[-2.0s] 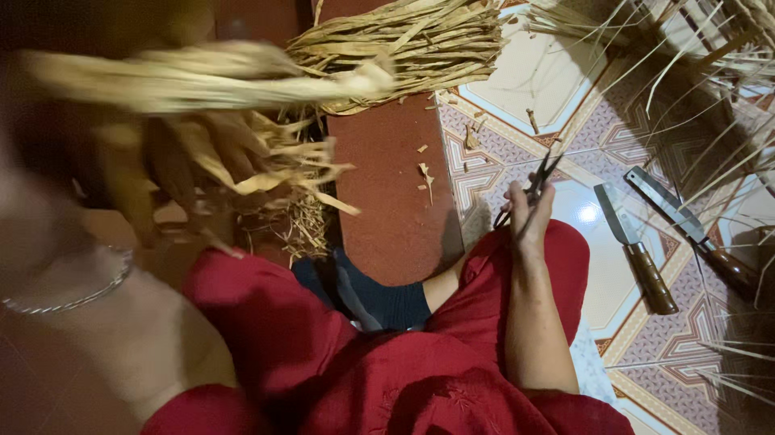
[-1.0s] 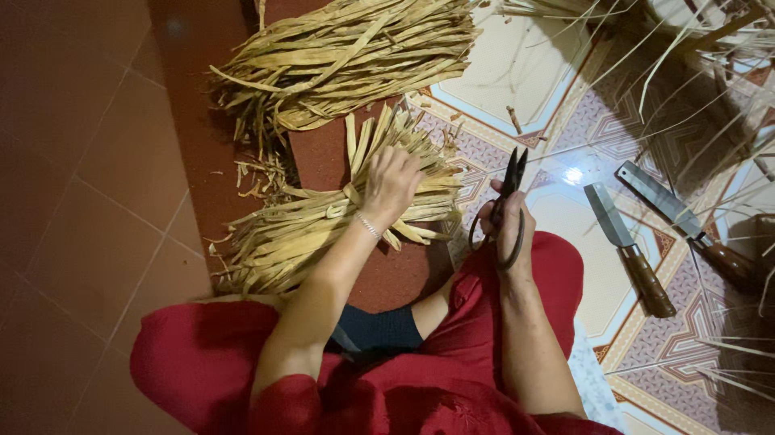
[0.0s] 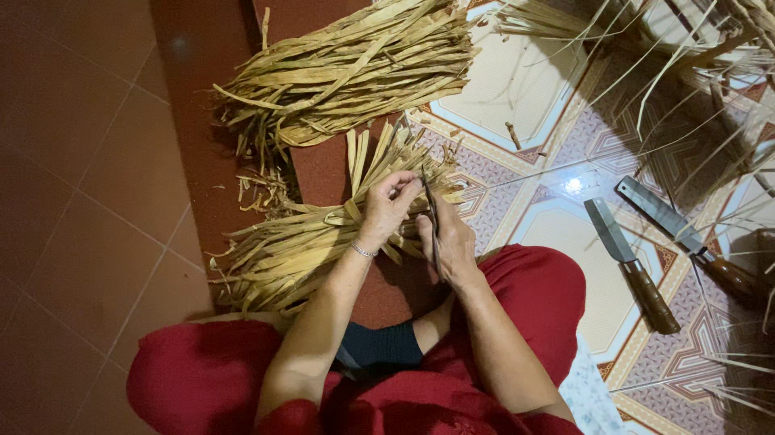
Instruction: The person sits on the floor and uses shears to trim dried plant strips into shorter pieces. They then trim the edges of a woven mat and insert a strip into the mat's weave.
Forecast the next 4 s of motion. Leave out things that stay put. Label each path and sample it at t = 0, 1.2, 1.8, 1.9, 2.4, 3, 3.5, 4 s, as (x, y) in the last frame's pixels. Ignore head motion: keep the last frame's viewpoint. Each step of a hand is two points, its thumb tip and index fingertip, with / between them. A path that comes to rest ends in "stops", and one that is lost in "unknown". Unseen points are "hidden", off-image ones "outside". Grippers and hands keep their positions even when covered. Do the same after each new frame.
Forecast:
black metal shears: (432, 213) (516, 209) (448, 209) (446, 212) (441, 212) (442, 211) (511, 204) (490, 202)
left hand: (417, 184)/(418, 182) (429, 205)/(433, 193) (416, 178)/(416, 175) (417, 177)/(416, 177) (425, 188)/(426, 190) (425, 192)/(423, 195) (416, 178)/(419, 171) (435, 182)/(430, 181)
right hand: (424, 219)/(432, 190) (553, 204)/(505, 191) (443, 210)/(449, 185) (436, 213)/(447, 185) (432, 215)/(443, 190) (436, 212)/(443, 195) (541, 199)/(492, 191) (500, 194)/(476, 190)

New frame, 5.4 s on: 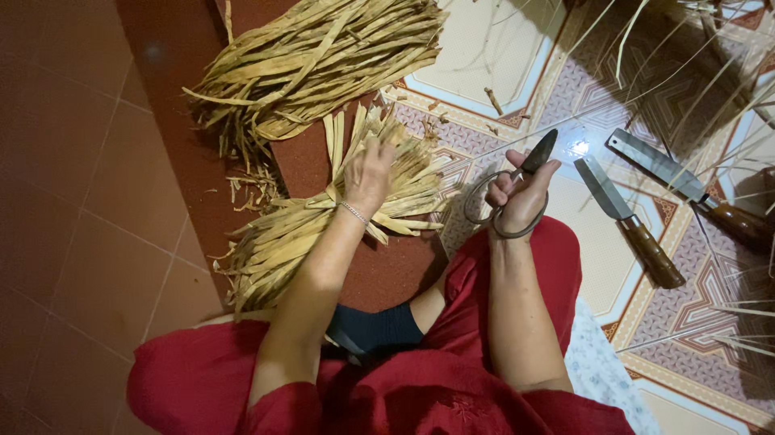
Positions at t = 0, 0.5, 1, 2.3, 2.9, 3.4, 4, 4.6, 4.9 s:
black metal shears: (518, 178) (499, 170) (435, 188) (422, 191) (483, 174) (531, 173) (472, 173) (432, 191) (433, 192)
left hand: (387, 152)/(389, 144) (405, 172)/(397, 166) (397, 164)/(396, 160) (407, 163)/(407, 167) (391, 157)/(388, 143) (393, 186)/(379, 157) (387, 172)/(389, 165) (408, 168)/(411, 164) (411, 171)/(413, 171)
right hand: (559, 164)/(510, 158) (524, 158)/(483, 157) (429, 185)/(426, 188) (412, 190)/(422, 185) (508, 158)/(467, 164) (572, 161)/(523, 156) (481, 160)/(455, 165) (426, 187)/(425, 180) (429, 189)/(423, 189)

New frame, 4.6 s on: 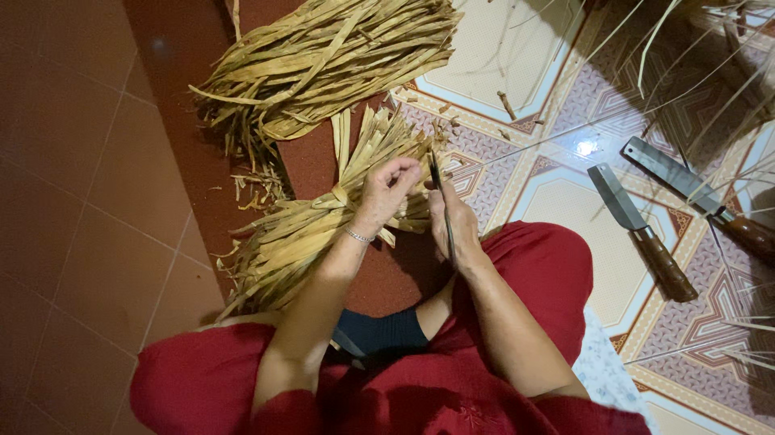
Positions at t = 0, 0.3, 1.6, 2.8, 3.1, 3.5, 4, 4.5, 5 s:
black metal shears: (441, 196) (442, 197) (425, 217) (467, 199) (438, 211) (433, 211) (438, 211) (434, 211) (432, 208)
left hand: (417, 172)/(420, 168) (419, 175)/(421, 174) (385, 171)/(380, 162) (411, 186)/(410, 180) (407, 178)/(408, 179) (415, 180)/(415, 183) (410, 173)/(415, 167) (420, 184)/(417, 183) (420, 184)/(418, 190)
right hand: (435, 192)/(433, 184) (438, 194)/(431, 193) (411, 216)/(433, 218) (469, 194)/(448, 188) (434, 200)/(423, 200) (427, 203)/(429, 191) (435, 205)/(427, 200) (427, 206)/(425, 207) (432, 204)/(426, 206)

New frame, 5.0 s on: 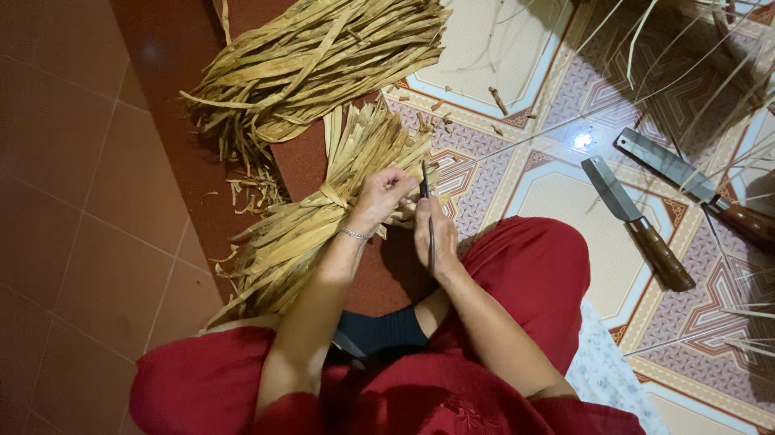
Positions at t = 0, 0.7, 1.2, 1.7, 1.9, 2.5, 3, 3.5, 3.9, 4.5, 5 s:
black metal shears: (427, 205) (511, 190) (492, 188) (435, 205) (432, 204) (438, 202) (431, 199) stops
left hand: (415, 182)/(413, 188) (404, 171)/(410, 164) (405, 173)/(404, 177) (414, 179)/(416, 161) (416, 173)/(419, 162) (405, 162)/(412, 170) (418, 175)/(418, 173) (417, 171)/(417, 171) (414, 171)/(414, 174) (420, 172)/(420, 175) (414, 169)/(416, 172)
right hand: (426, 201)/(421, 204) (544, 181)/(498, 172) (514, 178)/(475, 175) (431, 199)/(431, 194) (428, 198)/(430, 188) (432, 196)/(430, 193) (422, 195)/(431, 183) (423, 196)/(426, 190) (420, 197)/(426, 194) (428, 194)/(428, 193) (427, 200)/(429, 195)

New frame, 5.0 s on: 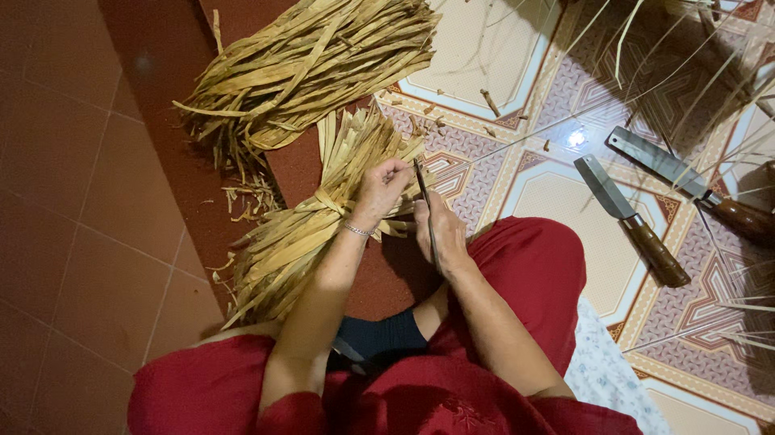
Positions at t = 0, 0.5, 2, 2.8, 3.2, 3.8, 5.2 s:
black metal shears: (426, 202) (427, 201) (432, 201) (430, 200) (456, 195) (538, 175) (500, 185)
left hand: (409, 172)/(412, 175) (412, 175)/(411, 179) (411, 169)/(412, 167) (415, 172)/(413, 172) (412, 171)/(412, 171) (399, 211)/(398, 218) (403, 195)/(398, 186)
right hand: (422, 202)/(424, 197) (423, 199)/(425, 199) (428, 196)/(426, 195) (427, 197)/(425, 197) (476, 181)/(445, 190) (532, 159)/(534, 156) (523, 170)/(487, 167)

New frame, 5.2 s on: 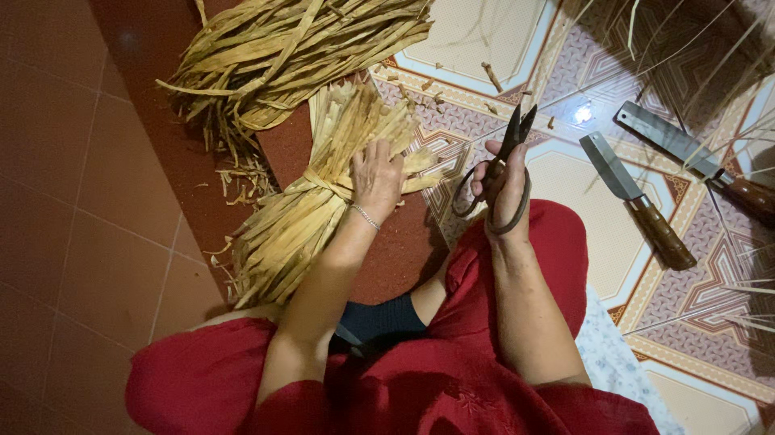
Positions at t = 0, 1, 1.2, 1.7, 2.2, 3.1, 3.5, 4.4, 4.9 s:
black metal shears: (501, 163) (474, 158) (451, 165) (423, 179) (423, 180) (461, 163) (463, 154) (417, 189) (423, 173)
left hand: (401, 175)/(395, 165) (412, 155)/(406, 151) (395, 143)/(396, 136) (400, 143)/(402, 143) (405, 148)/(408, 149) (403, 155)/(403, 139) (367, 155)/(348, 120) (368, 137)/(366, 137) (384, 138)/(385, 134)
right hand: (526, 147)/(487, 145) (478, 152)/(460, 151) (444, 163)/(438, 160) (407, 187)/(425, 162) (412, 185)/(425, 175) (467, 146)/(447, 152) (465, 147)/(445, 143) (404, 184)/(414, 170) (416, 171)/(418, 154)

